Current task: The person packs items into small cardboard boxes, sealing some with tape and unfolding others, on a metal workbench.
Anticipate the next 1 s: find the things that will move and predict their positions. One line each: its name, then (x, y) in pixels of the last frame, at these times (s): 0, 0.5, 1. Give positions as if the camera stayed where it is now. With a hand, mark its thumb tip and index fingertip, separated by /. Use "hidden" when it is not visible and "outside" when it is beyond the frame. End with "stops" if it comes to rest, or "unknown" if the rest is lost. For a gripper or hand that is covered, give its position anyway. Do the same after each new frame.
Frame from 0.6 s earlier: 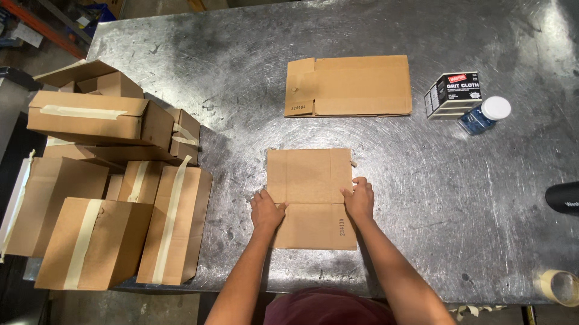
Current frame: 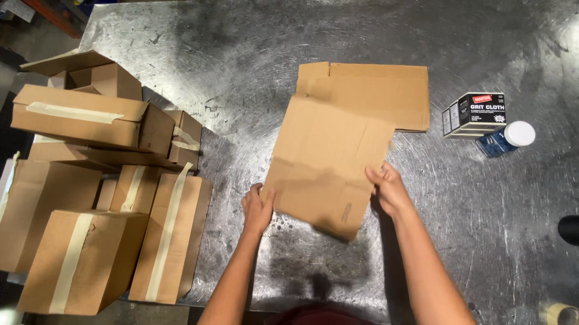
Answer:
flattened brown cardboard box: (327, 164) (360, 87) (361, 86)
left hand: (278, 193)/(264, 189) (303, 224)/(271, 182) (298, 225)/(269, 184)
right hand: (362, 170)/(363, 163) (366, 113)/(372, 112) (365, 112)/(367, 124)

